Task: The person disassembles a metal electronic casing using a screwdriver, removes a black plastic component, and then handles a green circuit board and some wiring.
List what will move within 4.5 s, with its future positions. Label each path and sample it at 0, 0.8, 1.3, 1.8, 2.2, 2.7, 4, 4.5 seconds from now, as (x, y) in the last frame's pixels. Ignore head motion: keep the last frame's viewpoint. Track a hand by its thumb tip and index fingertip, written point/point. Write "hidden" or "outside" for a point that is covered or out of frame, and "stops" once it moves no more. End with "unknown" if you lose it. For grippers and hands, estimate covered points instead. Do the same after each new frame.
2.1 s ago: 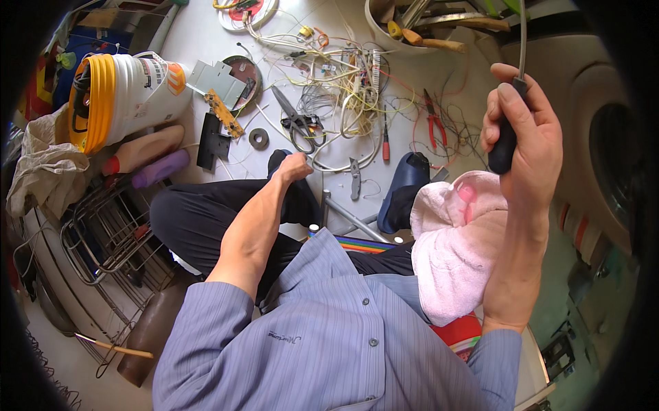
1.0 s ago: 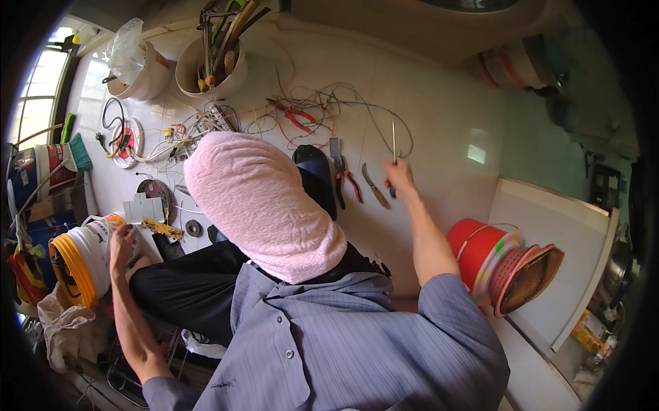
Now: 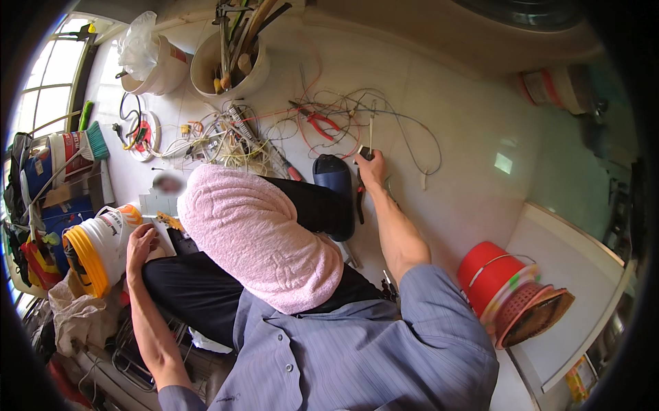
black-handled screwdriver: (371, 147) (118, 137) (168, 146) (186, 149) (193, 149) (198, 151) (193, 144) (192, 141)
small rectangular LCD panel: (366, 153) (106, 197) (147, 190) (162, 190) (172, 189) (176, 191) (173, 188) (172, 183)
left hand: (152, 228)/(155, 226) (131, 194)/(157, 183) (171, 191)/(180, 200) (189, 196)/(197, 207) (203, 200)/(209, 214) (203, 199)/(210, 215) (205, 207)/(210, 207) (195, 197)/(207, 180)
right hand: (356, 154)/(364, 154) (136, 181)/(122, 152) (166, 168)/(171, 158) (183, 169)/(189, 162) (193, 175)/(197, 163) (199, 168)/(203, 168) (192, 160)/(199, 163) (188, 153)/(197, 157)

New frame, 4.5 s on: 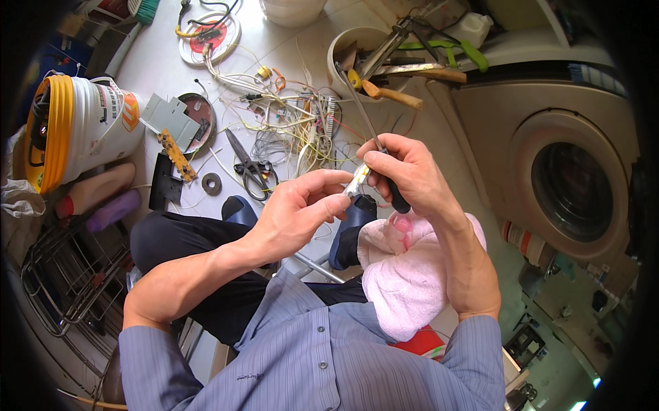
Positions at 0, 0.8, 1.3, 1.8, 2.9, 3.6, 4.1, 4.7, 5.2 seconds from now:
black-handled screwdriver: (380, 149) (385, 160) (382, 159) (375, 163) (375, 158) (374, 156) (373, 155) (370, 153) (365, 156)
small rectangular LCD panel: (357, 181) (351, 180) (348, 180) (344, 183) (343, 181) (345, 180) (341, 172) (336, 171) (332, 169)
left hand: (344, 201)/(349, 186) (324, 172)/(337, 188) (323, 174)/(327, 190) (321, 180)/(325, 193) (319, 178)/(329, 191) (319, 178)/(331, 190) (318, 173)/(334, 175) (324, 179)/(330, 165) (326, 179)/(325, 158)
right hand: (368, 155)/(362, 161) (368, 176)/(367, 176) (370, 176)/(364, 177) (359, 180)/(364, 182) (363, 173)/(361, 178) (356, 162)/(364, 178) (355, 168)/(364, 173) (355, 173)/(364, 174) (353, 176)/(357, 174)

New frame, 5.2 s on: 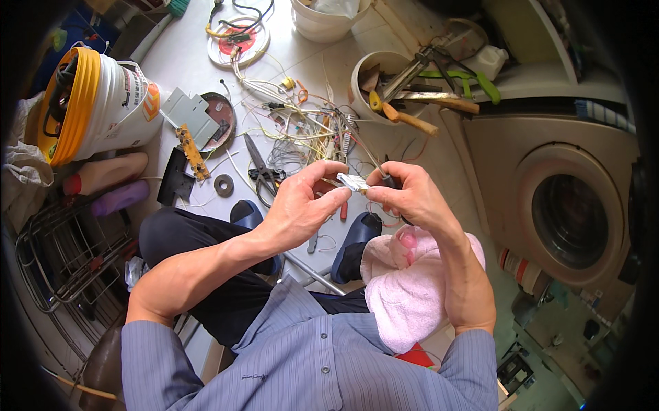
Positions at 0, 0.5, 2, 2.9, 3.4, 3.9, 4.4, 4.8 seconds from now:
black-handled screwdriver: (383, 175) (376, 182) (508, 230) (360, 271) (409, 256) hidden hidden hidden
small rectangular LCD panel: (352, 183) (348, 183) (515, 224) (361, 289) hidden hidden hidden (368, 285)
thin wire bundle with white connector: hidden hidden (462, 270) (462, 270) (462, 270) (462, 270) (462, 270) (478, 226)
left hand: (347, 191)/(346, 172) (356, 200)/(349, 167) (360, 186)/(355, 172) (303, 213)/(309, 206) (320, 225)/(315, 225) (325, 223)/(321, 221) (310, 218)/(310, 209) (298, 230)/(295, 220)
right hand: (371, 192)/(374, 191) (362, 197)/(365, 195) (513, 209)/(511, 203) (358, 276)/(358, 276) (409, 249)/(411, 239) (410, 229)/(410, 226) (353, 270)/(353, 275) (406, 201)/(417, 203)

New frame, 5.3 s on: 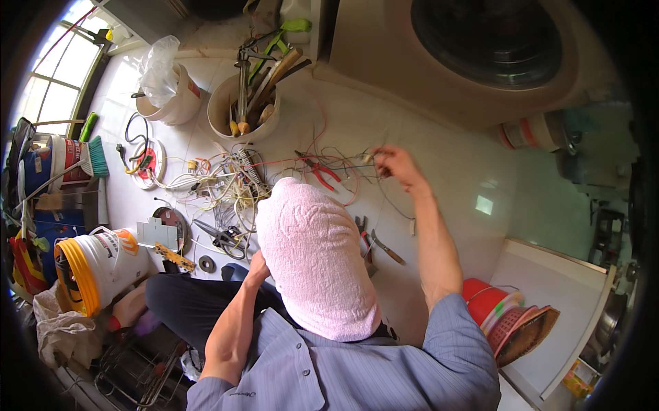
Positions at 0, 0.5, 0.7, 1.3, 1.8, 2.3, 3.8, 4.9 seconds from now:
thin wire bundle with white connector: (375, 161) (386, 180) (293, 218) (156, 337) (162, 361) (125, 360) (193, 221) (190, 222)
left hand: (279, 254)/(277, 247) (259, 208)/(265, 206) (250, 192)/(254, 182) (299, 214)/(309, 189) (282, 239)/(302, 220) (252, 230)/(275, 226) (263, 221)/(281, 210) (252, 216)/(276, 218)
right hand: (380, 157)/(374, 152) (441, 80)/(429, 68) (404, 66)/(385, 55) (263, 68)/(241, 66) (320, 90)/(321, 98) (266, 230)/(257, 215) (264, 211)/(266, 207) (263, 203)/(266, 203)

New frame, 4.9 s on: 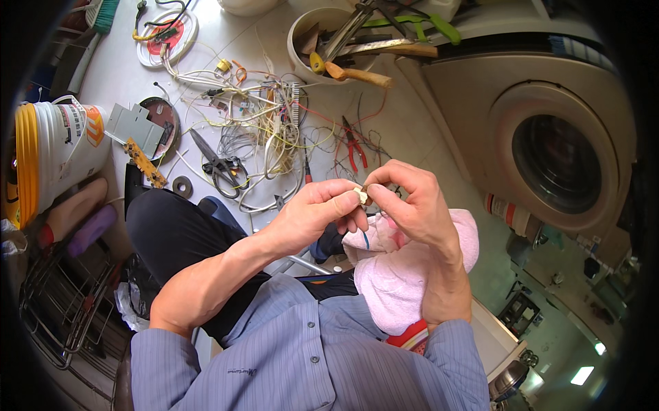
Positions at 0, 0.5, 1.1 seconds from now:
left hand: (356, 193)/(369, 204) (359, 204)/(367, 194) (358, 204)/(360, 183)

